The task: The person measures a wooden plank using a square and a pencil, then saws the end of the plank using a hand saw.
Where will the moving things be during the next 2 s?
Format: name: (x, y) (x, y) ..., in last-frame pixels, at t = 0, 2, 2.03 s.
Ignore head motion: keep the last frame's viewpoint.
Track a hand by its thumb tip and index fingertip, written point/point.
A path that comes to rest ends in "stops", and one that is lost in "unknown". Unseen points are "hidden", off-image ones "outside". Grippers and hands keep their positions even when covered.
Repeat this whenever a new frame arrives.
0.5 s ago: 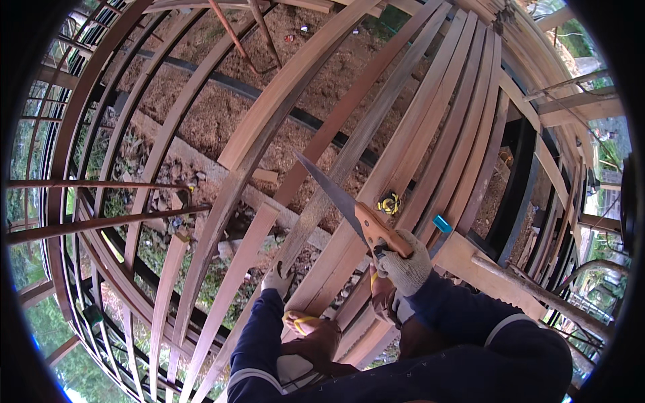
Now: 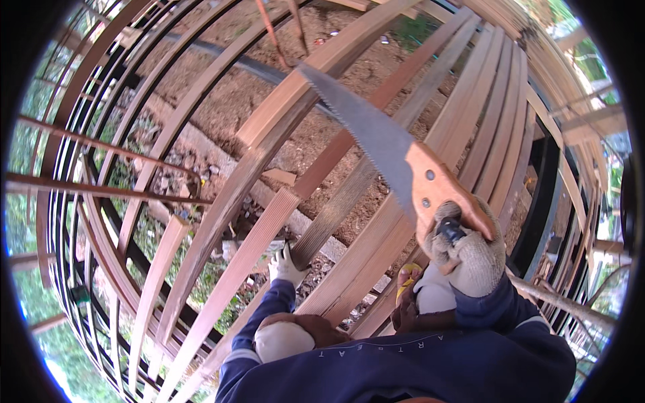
hand saw with wooden handle: (408, 166) (383, 190) (383, 190)
left hand: (310, 269)/(285, 242) (311, 262)/(299, 250) (311, 262)/(299, 250)
right hand: (449, 230)/(449, 205) (430, 232)/(430, 215) (430, 234)/(430, 216)

